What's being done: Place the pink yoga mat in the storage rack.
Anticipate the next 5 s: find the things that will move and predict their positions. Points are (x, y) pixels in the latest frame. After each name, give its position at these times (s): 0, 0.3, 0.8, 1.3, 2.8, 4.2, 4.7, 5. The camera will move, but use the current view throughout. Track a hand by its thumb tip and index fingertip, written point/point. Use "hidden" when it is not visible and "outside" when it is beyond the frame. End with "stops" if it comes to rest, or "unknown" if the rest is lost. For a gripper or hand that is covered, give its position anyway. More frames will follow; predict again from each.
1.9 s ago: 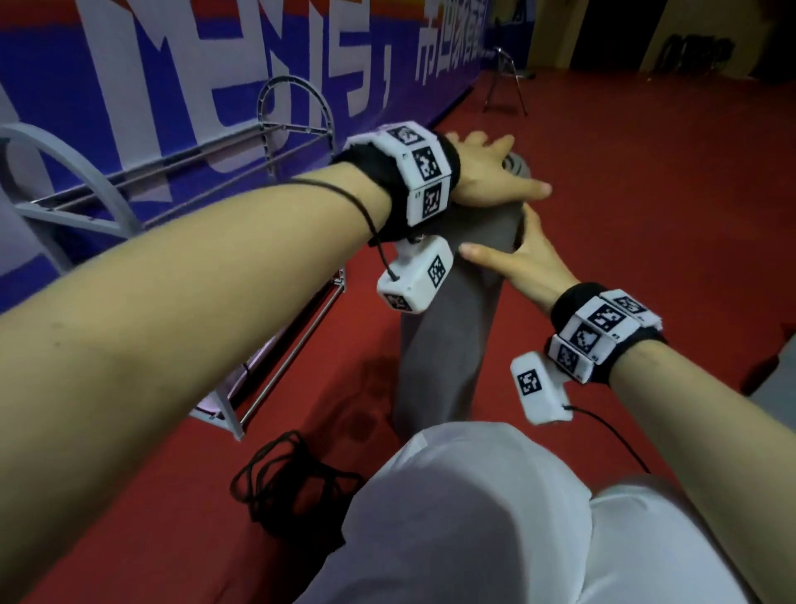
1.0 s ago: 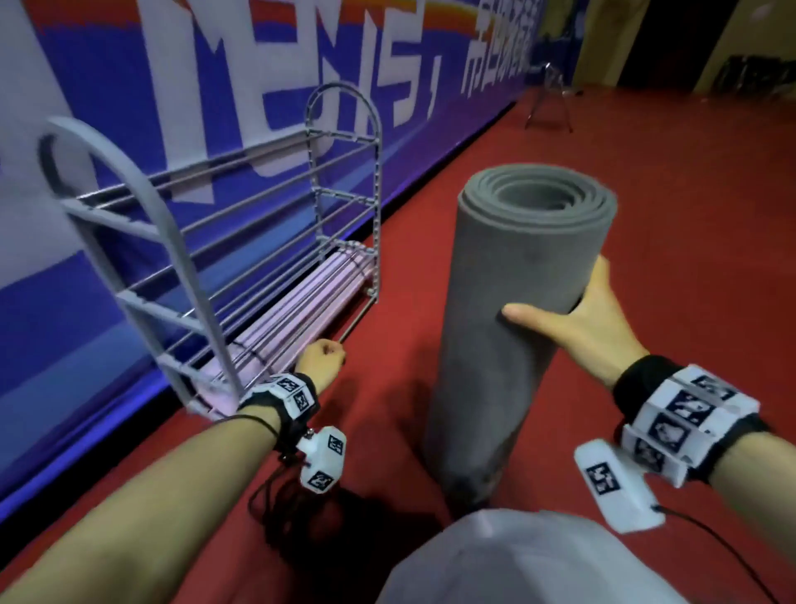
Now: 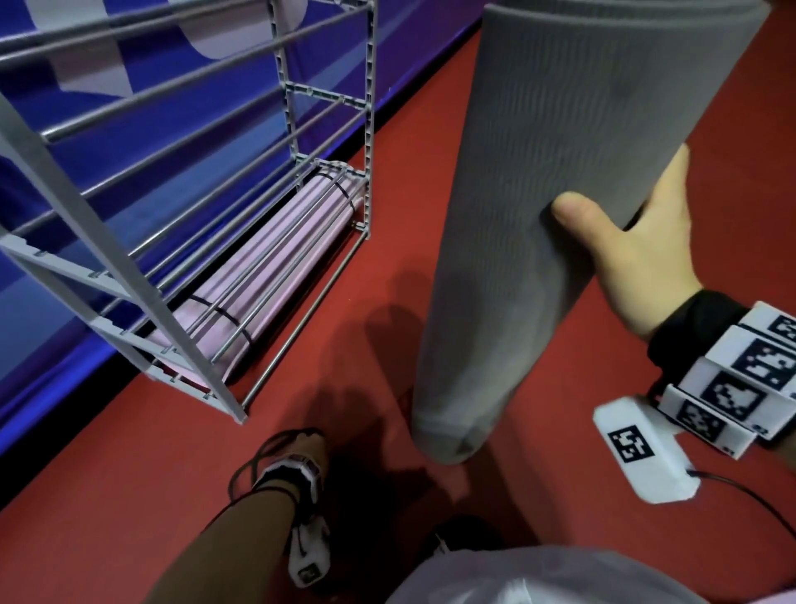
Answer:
rolled gray yoga mat: (535, 218) (540, 232) (538, 307) (577, 358) (662, 357) (630, 361) (637, 325) (638, 313)
black elastic strap: hidden hidden (342, 363) (645, 91) (731, 164) (714, 192) (652, 189) (665, 191)
left hand: (322, 453)/(316, 438) (327, 422)/(316, 424) (317, 303)/(340, 289) outside outside/(735, 45) outside outside/(613, 51) (572, 54)/(588, 88)
right hand: (571, 195)/(628, 137) (571, 200)/(636, 128) (570, 235)/(651, 130) (593, 279)/(700, 158) outside outside outside outside

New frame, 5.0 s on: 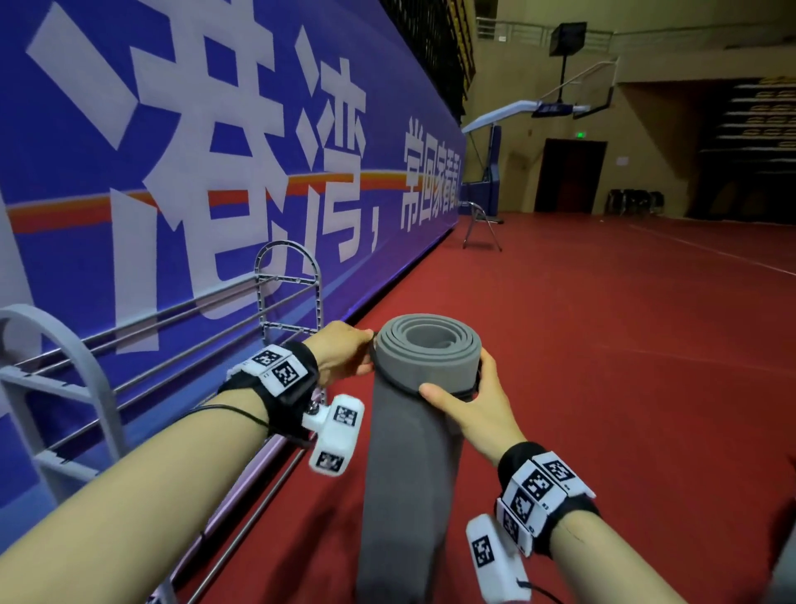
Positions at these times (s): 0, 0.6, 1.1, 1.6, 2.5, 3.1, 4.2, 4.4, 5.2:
rolled gray yoga mat: (413, 455) (422, 453) (419, 457) (413, 455) (411, 424) (395, 423) (432, 436) (428, 441) (441, 464)
black elastic strap: (410, 391) (429, 399) (429, 402) (422, 406) (417, 379) (338, 295) hidden hidden hidden
left hand: (370, 335)/(374, 349) (376, 373)/(384, 378) (382, 366)/(383, 369) (369, 359)/(378, 365) (396, 521)/(371, 455) (389, 418)/(391, 421) (404, 411)/(447, 452) (405, 423)/(450, 456) (406, 416)/(415, 405)
right hand: (419, 392)/(462, 341) (478, 378)/(472, 393) (475, 378)/(472, 394) (473, 400)/(474, 393) (393, 466)/(438, 431) (466, 439)/(473, 435) (447, 440)/(455, 437) (436, 428)/(458, 447) (447, 432)/(473, 439)

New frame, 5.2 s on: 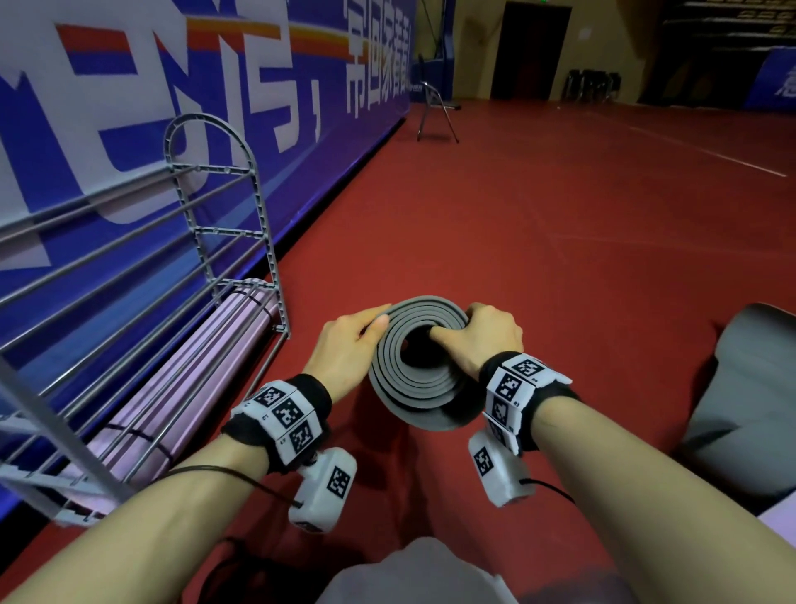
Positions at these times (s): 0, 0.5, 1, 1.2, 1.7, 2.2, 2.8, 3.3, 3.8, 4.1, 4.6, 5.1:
rolled gray yoga mat: (425, 361) (431, 356) (437, 350) (439, 352) (420, 338) (374, 375) (351, 369) (364, 367) (399, 319) (402, 324) (420, 324) (398, 319)
black elastic strap: hidden hidden hidden hidden hidden hidden hidden hidden (276, 393) (388, 239) (422, 261) (388, 264)
left hand: (383, 315)/(392, 302) (385, 322)/(392, 304) (392, 318)/(440, 365) (396, 330)/(454, 370) (384, 331)/(443, 353) (276, 487)/(278, 504) (296, 525)/(290, 546) (269, 491)/(280, 492) (287, 362)/(290, 363) (375, 262)/(375, 251) (404, 324)/(441, 320) (421, 343)/(398, 266)
right hand: (430, 327)/(458, 332) (436, 318)/(465, 330) (445, 319)/(483, 345) (446, 323)/(484, 347) (443, 326)/(484, 283) (381, 348)/(381, 302) (353, 339)/(354, 301) (366, 337)/(371, 301) (427, 280)/(437, 265) (424, 255)/(445, 232) (427, 249)/(460, 244) (390, 289)/(439, 248)

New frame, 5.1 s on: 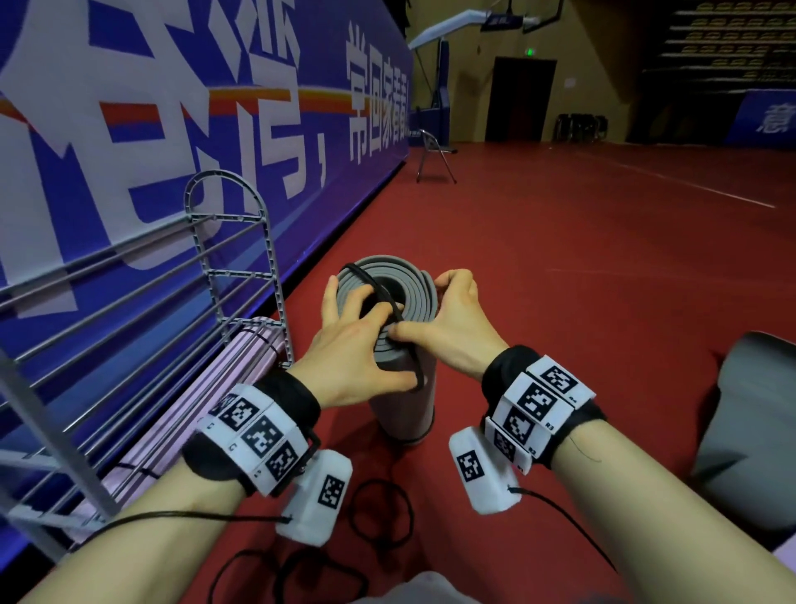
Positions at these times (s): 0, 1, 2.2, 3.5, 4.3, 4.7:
rolled gray yoga mat: (398, 355) (392, 357) (415, 348) (420, 339) (352, 431) (300, 417)
black elastic strap: (408, 441) (406, 442) hidden (447, 429) hidden hidden
black elastic strap: (388, 305) (400, 278) (412, 269) (433, 369) hidden hidden
left hand: (420, 377)/(398, 307) (427, 342)/(375, 270) (439, 379)/(434, 289) (427, 375)/(375, 315) (307, 392)/(326, 415) unknown
right hand: (390, 328)/(434, 290) (423, 309)/(418, 276) (428, 270)/(434, 306) (468, 316)/(475, 354) (362, 361)/(365, 406) unknown

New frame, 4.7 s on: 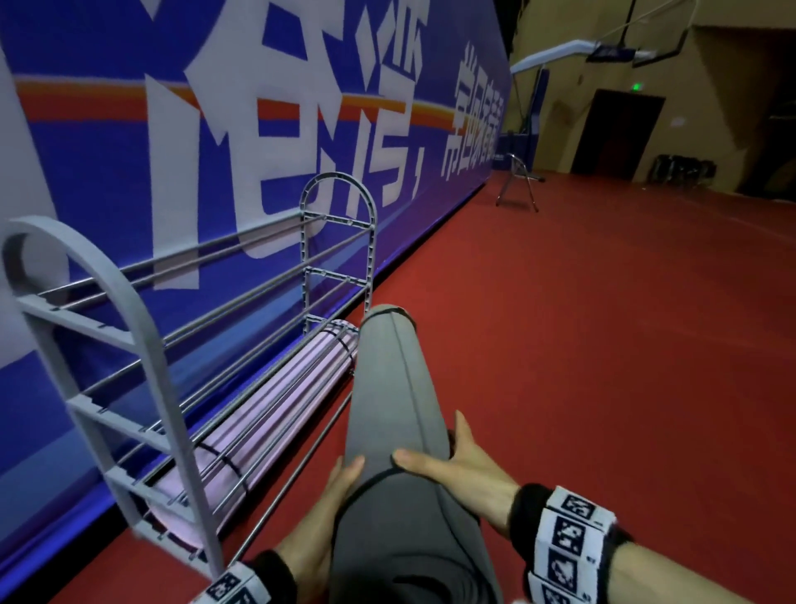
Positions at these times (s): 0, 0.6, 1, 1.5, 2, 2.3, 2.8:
rolled gray yoga mat: (413, 457) (342, 418) (315, 402) (311, 399) (305, 381) (295, 394) (291, 386)
black elastic strap: hidden (336, 442) (292, 427) (295, 453) (300, 424) (272, 430) (280, 403)

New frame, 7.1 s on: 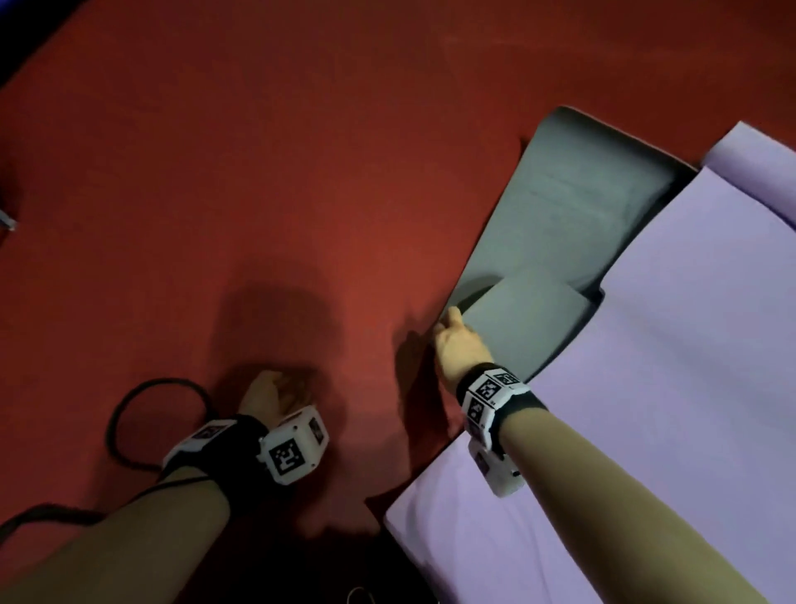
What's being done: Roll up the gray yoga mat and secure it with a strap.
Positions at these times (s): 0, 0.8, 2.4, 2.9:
unrolled gray yoga mat: (566, 237) (551, 248) hidden hidden
left hand: (286, 376)/(297, 378) (272, 397)/(279, 397) unknown
right hand: (441, 342)/(438, 326) (497, 297)/(566, 304) (591, 429)/(609, 389) (592, 422)/(611, 391)

